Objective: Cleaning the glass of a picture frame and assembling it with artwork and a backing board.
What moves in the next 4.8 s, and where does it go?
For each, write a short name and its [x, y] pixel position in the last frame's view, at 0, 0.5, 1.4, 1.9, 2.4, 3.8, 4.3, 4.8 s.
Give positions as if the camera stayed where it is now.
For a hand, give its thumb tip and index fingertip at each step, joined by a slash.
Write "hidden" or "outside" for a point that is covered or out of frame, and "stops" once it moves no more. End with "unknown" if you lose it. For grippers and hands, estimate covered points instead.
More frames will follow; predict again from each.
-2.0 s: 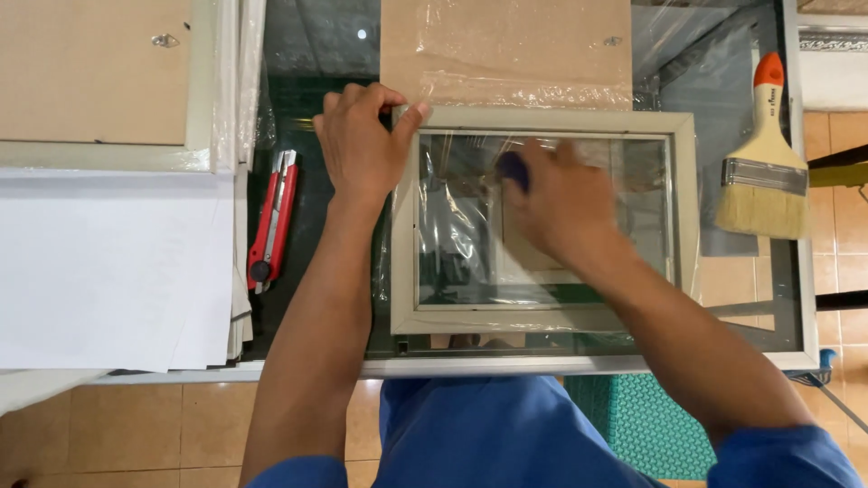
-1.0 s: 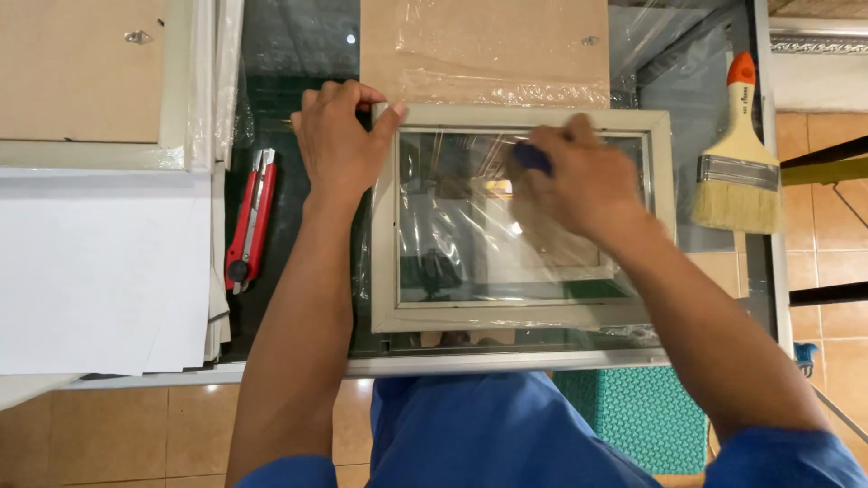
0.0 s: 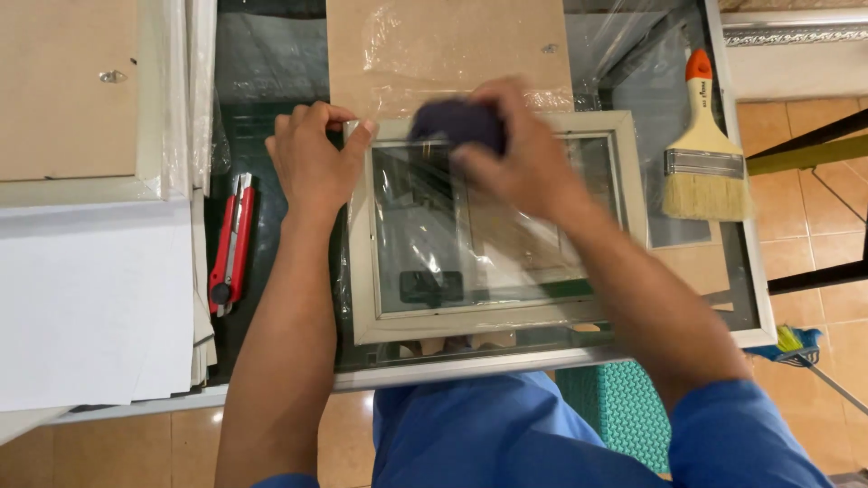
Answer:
dark blue cloth: [458, 127] [645, 30] [654, 41] stops
wide paintbrush with orange tip: [704, 145] [704, 145] [698, 148] [715, 137] [782, 108] [741, 237] [651, 77] [535, 220]
right hand: [461, 160]/[474, 101] [636, 36]/outside [690, 117]/[710, 130] [721, 107]/[733, 122] [795, 45]/[773, 47] [749, 227]/[756, 200] [663, 95]/[674, 83] [534, 239]/[539, 238]

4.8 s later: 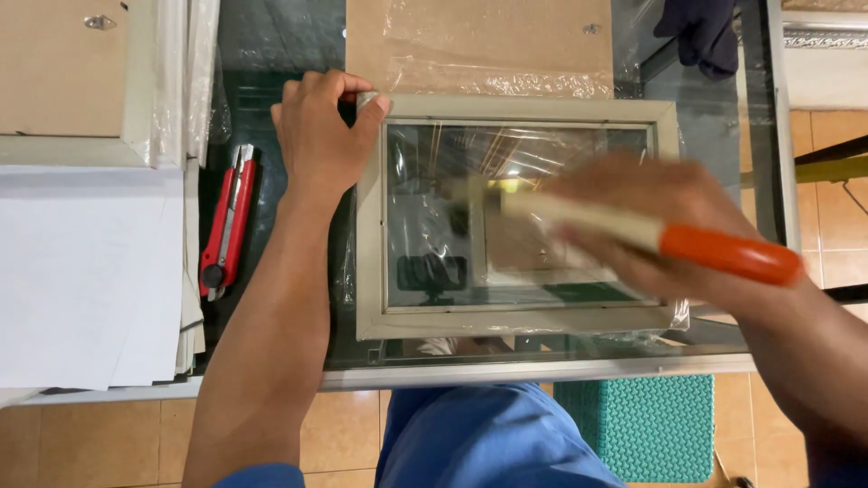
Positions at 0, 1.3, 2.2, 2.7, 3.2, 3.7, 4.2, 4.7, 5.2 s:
wide paintbrush with orange tip: [570, 213] [450, 201] [583, 126] [421, 136] [534, 203] [651, 258] [342, 310] [403, 228] [519, 256]
left hand: [381, 102]/[366, 91] [450, 187]/[462, 121] [584, 123]/[589, 111] [444, 141]/[447, 125] [533, 215]/[536, 207] [645, 272]/[650, 238] [366, 313]/[366, 296] [400, 222]/[406, 198] [523, 248]/[529, 228]
right hand: [561, 235]/[566, 234] [588, 118]/[583, 64] [668, 99]/[650, 96] [688, 89]/[653, 96] [691, 89]/[656, 93] [705, 91]/[666, 94] [644, 119]/[658, 89] [634, 118]/[659, 91] [646, 110]/[658, 94]

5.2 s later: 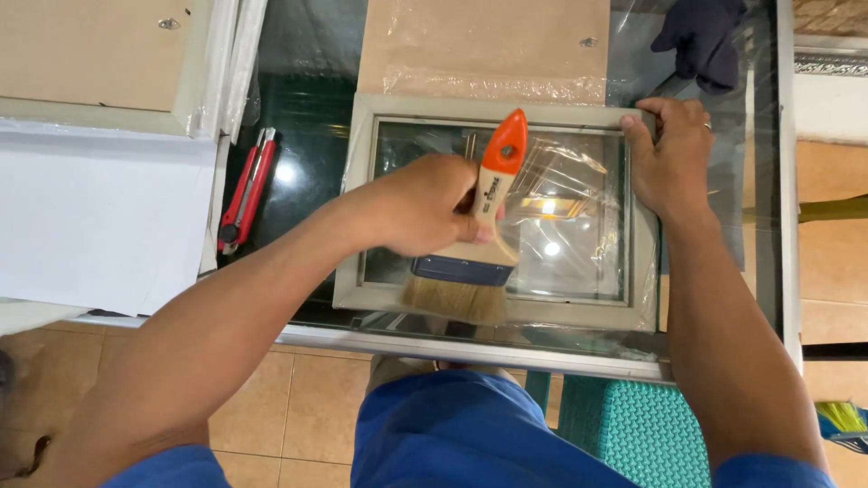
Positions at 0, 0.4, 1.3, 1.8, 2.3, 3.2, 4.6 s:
wide paintbrush with orange tip: [475, 237] [507, 177] [658, 58] [623, 106] [319, 94] [372, 320] [496, 212]
left hand: [477, 229]/[488, 214] [509, 173]/[508, 150] [661, 79]/[655, 59] [637, 91]/[622, 76] [326, 105]/[305, 68] [374, 113]/[378, 105] [386, 120]/[374, 101]
right hand: [628, 125]/[641, 111] [643, 117]/[642, 115] [664, 126]/[654, 132] [688, 98]/[653, 117] [656, 112]/[660, 102] [405, 327]/[376, 296] [489, 214]/[471, 192]

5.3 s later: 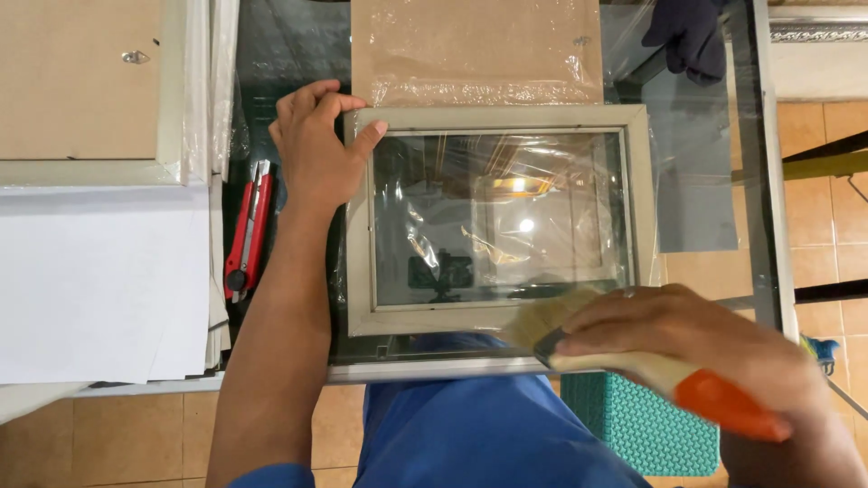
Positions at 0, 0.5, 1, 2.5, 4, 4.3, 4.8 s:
wide paintbrush with orange tip: [624, 359] [661, 338] [438, 303] [599, 115] [726, 178] stops
left hand: [381, 130]/[363, 114] [380, 130]/[361, 114] [380, 128]/[361, 112] [366, 117]/[360, 103] [348, 300]/[344, 300] [339, 297]/[340, 280] [344, 350]/[359, 325]
right hand: [611, 363]/[562, 340] [656, 351]/[618, 311] [437, 309]/[431, 271] [588, 117]/[580, 83] [673, 299]/[672, 274] [696, 305]/[686, 267] [684, 317]/[676, 282]

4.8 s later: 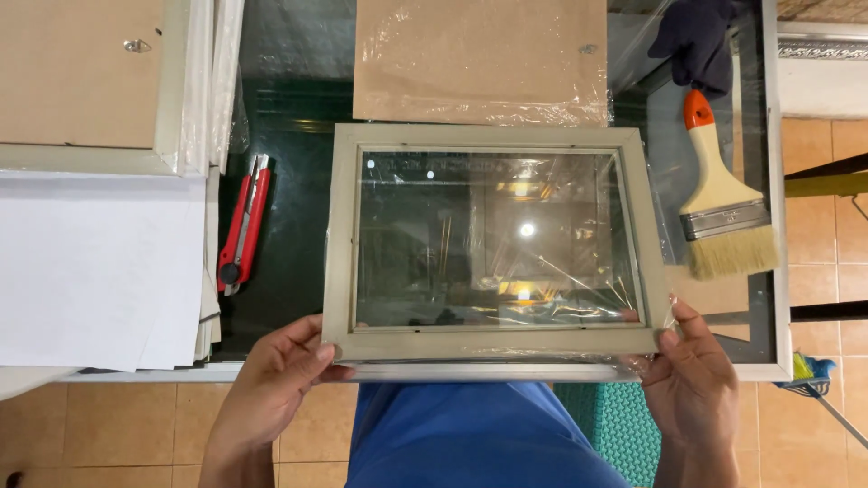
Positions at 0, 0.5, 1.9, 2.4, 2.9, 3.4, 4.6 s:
tulip artwork sheet: [100, 271] [100, 271] [81, 404] [533, 315] [466, 260] [519, 236] [496, 230]
left hand: [332, 349]/[349, 326] [334, 334]/[331, 344] outside [463, 482]/[473, 464] [315, 305]/[343, 206] [387, 237]/[381, 238] [487, 248]/[451, 161]
right hand: [672, 334]/[666, 299] [631, 329]/[640, 297] [662, 319]/[675, 295] [611, 269]/[689, 125] [677, 235]/[682, 202] [669, 261]/[678, 273] [517, 260]/[542, 178]

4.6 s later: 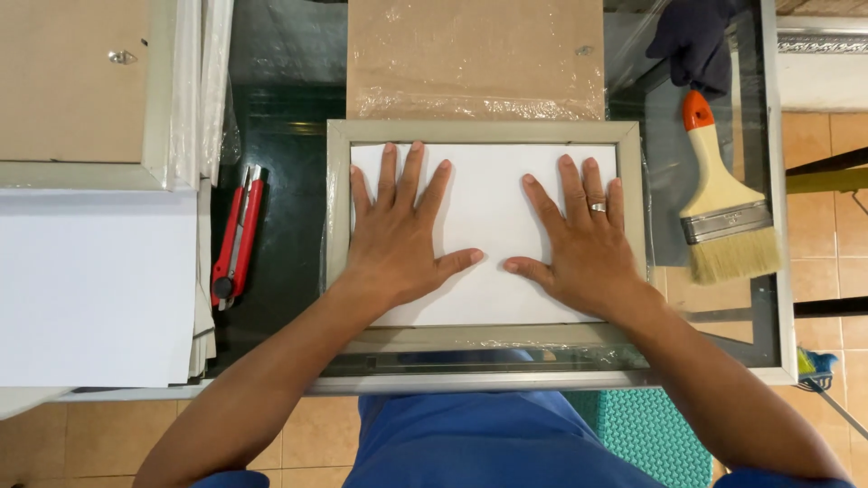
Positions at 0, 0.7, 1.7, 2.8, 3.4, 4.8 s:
brown backing board: [475, 58] [475, 58] [475, 58] [475, 58] [462, 41] hidden
clear plastic wrap: [483, 88] [483, 85] [526, 42] [481, 240] [469, 238] [469, 238]
left hand: [478, 252]/[439, 163] [414, 76]/[377, 55] outside [381, 348]/[384, 320] [490, 347]/[489, 293] [498, 347]/[493, 299]
right hand: [509, 263]/[533, 179] [581, 89]/[582, 96] [668, 59]/[678, 30] [582, 364]/[590, 323] [468, 29]/outside unknown

